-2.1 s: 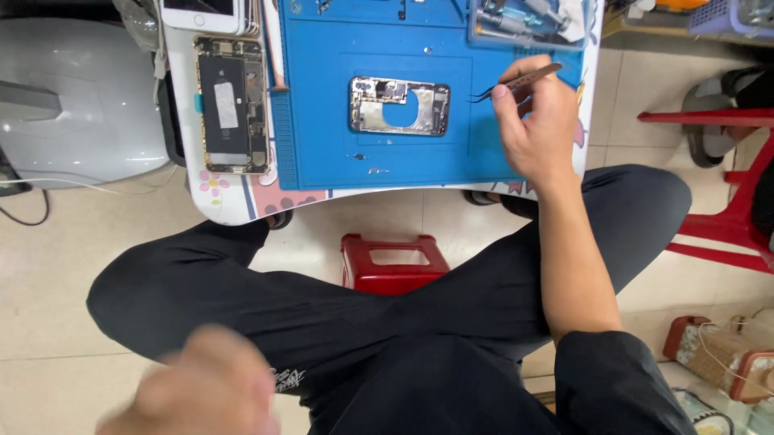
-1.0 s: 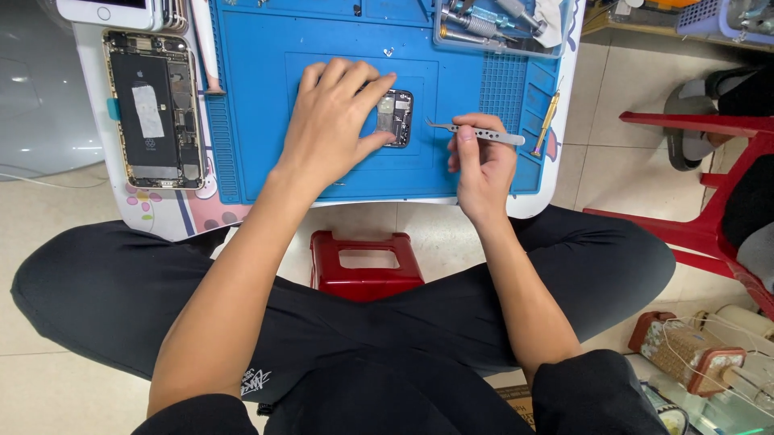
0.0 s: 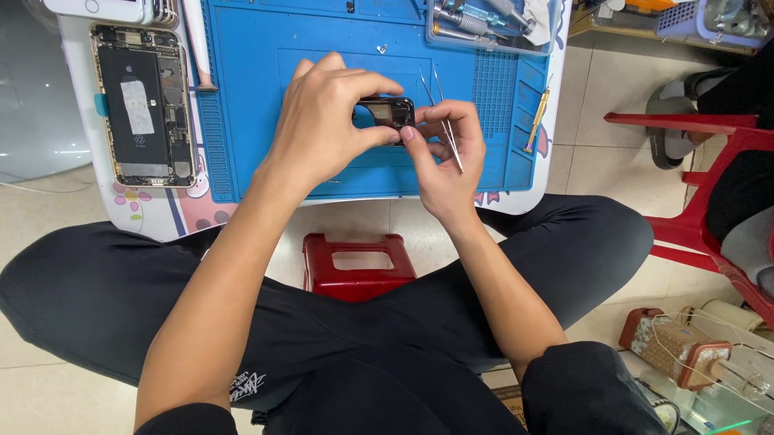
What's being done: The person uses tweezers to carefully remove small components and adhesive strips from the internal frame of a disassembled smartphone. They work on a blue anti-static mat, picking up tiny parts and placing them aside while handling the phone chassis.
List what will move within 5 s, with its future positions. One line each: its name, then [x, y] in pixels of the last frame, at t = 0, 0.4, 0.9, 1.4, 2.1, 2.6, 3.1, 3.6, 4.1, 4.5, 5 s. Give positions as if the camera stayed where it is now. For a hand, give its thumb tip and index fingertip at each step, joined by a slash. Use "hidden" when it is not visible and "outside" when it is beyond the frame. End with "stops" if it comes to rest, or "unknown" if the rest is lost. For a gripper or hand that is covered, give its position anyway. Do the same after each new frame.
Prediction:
black phone chassis with round cutout: [373, 112] [373, 164] [374, 167] [370, 164] [366, 166] [364, 174] [370, 176] [379, 174] [374, 161] stops
curved metal tweezers: [445, 123] [449, 129] [439, 131] [433, 134] [423, 149] [420, 143] [429, 142] [446, 131] [435, 139] [409, 152] [408, 151]
left hand: [401, 135]/[399, 92] [383, 143]/[393, 129] [376, 149]/[387, 126] [373, 143]/[383, 123] [372, 139]/[361, 112] [373, 141]/[373, 119] [381, 144]/[378, 121] [373, 137]/[375, 117] [363, 131]/[363, 106] [363, 138]/[364, 108] [366, 141]/[367, 110]
right hand: [408, 129]/[430, 121] [414, 130]/[435, 121] [402, 143]/[422, 127] [400, 139]/[412, 124] [396, 142]/[399, 152] [392, 149]/[397, 152] [401, 148]/[405, 153] [404, 187]/[427, 122] [426, 143]/[418, 125] [404, 142]/[394, 139] [404, 142]/[396, 138]

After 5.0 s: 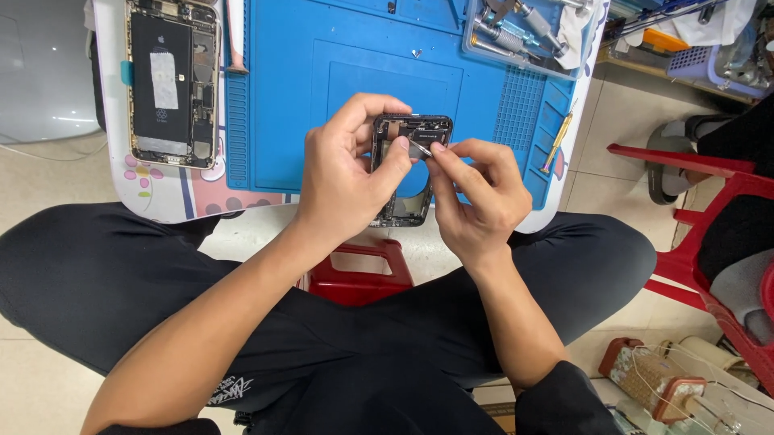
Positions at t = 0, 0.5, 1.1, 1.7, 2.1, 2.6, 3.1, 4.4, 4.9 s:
curved metal tweezers: [441, 161] [441, 164] [440, 162] [439, 164] [436, 164] [437, 166] [436, 170] [433, 164] [476, 161]
right hand: [437, 151]/[433, 146] [434, 156]/[432, 150] [436, 157]/[433, 150] [437, 156]/[432, 152] [437, 156]/[432, 151] [440, 159]/[432, 156] [437, 161]/[430, 159] [432, 157]/[428, 150] [437, 149]/[452, 125]

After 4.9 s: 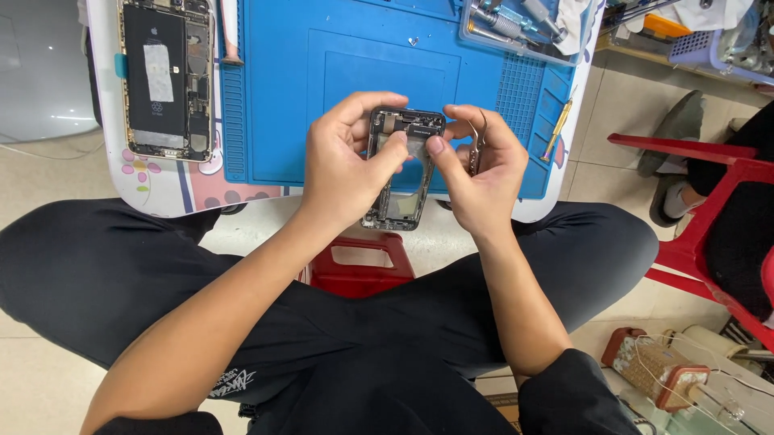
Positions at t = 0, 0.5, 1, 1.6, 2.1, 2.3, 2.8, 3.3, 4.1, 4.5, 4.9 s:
black phone chassis with round cutout: [402, 168] [400, 174] [400, 176] [399, 176] [402, 178] [401, 180] [403, 186] [398, 187] [400, 186] [400, 191] [411, 195]
left hand: [401, 137]/[408, 97] [411, 136]/[415, 104] [415, 140]/[415, 108] [416, 144]/[416, 112] [415, 146]/[418, 114] [416, 147]/[418, 116] [408, 150]/[418, 120] [407, 151]/[416, 121] [406, 134]/[423, 120] [406, 136]/[423, 121] [407, 151]/[430, 119]
right hand: [436, 135]/[450, 110] [432, 136]/[441, 114] [426, 144]/[440, 112] [429, 142]/[439, 114] [431, 142]/[441, 117] [429, 141]/[436, 121] [427, 140]/[435, 124] [424, 140]/[431, 126] [433, 148]/[442, 132] stops

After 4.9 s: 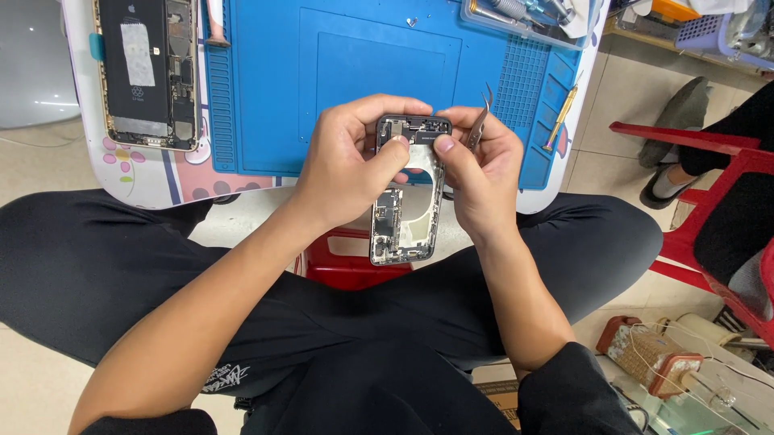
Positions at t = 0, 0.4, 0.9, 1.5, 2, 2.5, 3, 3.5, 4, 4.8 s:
black phone chassis with round cutout: [409, 188] [400, 182] [408, 155] [394, 81] [391, 79] [376, 79] stops
curved metal tweezers: [479, 126] [478, 131] [493, 116] [469, 110] [465, 111] [530, 106] [504, 99] [497, 97] [598, 87] [387, 137]
left hand: [405, 142]/[429, 108] [402, 142]/[429, 111] [408, 121]/[398, 66] [418, 117]/[432, 95] [414, 117]/[428, 91] [400, 116]/[416, 93] [402, 75]/[420, 30] [342, 80]/[331, 83] [365, 93]/[361, 91] [317, 66]/[323, 64]
right hand: [438, 136]/[440, 118] [436, 140]/[445, 120] [452, 124]/[460, 114] [439, 113]/[448, 114] [438, 110]/[449, 111] [523, 109]/[514, 99] [500, 111]/[514, 96] [489, 99]/[491, 96] [583, 72]/[579, 71] [368, 133]/[368, 131]

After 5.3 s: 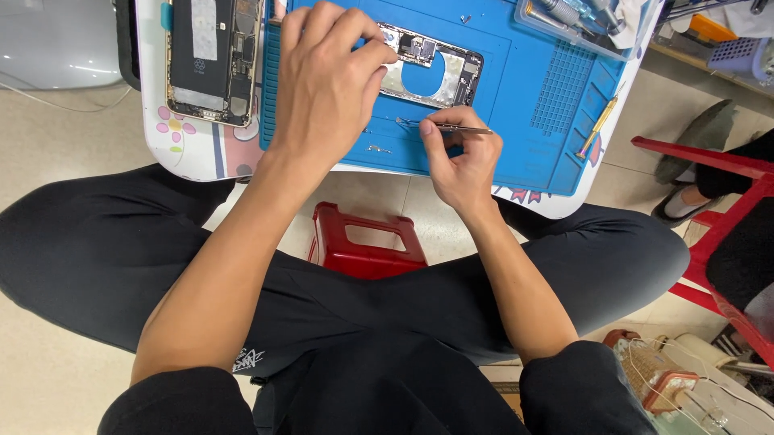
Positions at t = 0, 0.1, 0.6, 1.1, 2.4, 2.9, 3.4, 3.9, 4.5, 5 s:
curved metal tweezers: [446, 127] [446, 128] [467, 123] [525, 106] [527, 81] stops
left hand: [384, 57]/[389, 59] [385, 60]/[392, 61] [409, 101]/[417, 86] [465, 93]/[477, 85] [453, 104]/[446, 99] [453, 101]/[446, 98] [452, 100]/[442, 100] [453, 91]/[448, 99] [452, 94]/[441, 103] [453, 99]/[446, 99]
right hand: [428, 121]/[426, 122] [427, 121]/[426, 124] [449, 114]/[443, 122] [511, 91]/[506, 98] [508, 70]/[505, 76] stops

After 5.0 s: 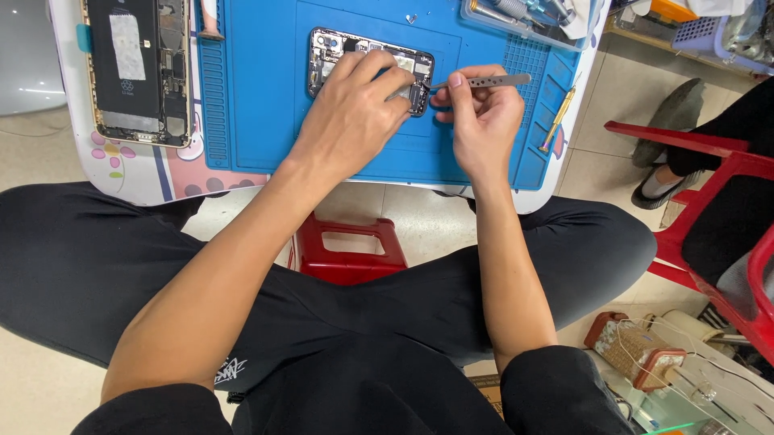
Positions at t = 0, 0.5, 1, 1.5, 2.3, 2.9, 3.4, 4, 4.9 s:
curved metal tweezers: [478, 82] [477, 84] [479, 83] [507, 73] [477, 95] [471, 99] [470, 98] [470, 93] [471, 92]
left hand: [407, 105]/[400, 105] [406, 106]/[400, 104] [406, 106]/[399, 105] [406, 110]/[407, 87] [388, 117]/[389, 104] [413, 110]/[413, 100] [414, 113]/[416, 100] stops
right hand: [456, 74]/[454, 78] [452, 77]/[453, 81] [458, 75]/[458, 79] [488, 63]/[481, 64] [455, 85]/[455, 87] [453, 90]/[453, 90] [454, 89]/[452, 89] [454, 84]/[451, 83] [455, 84]/[452, 82]

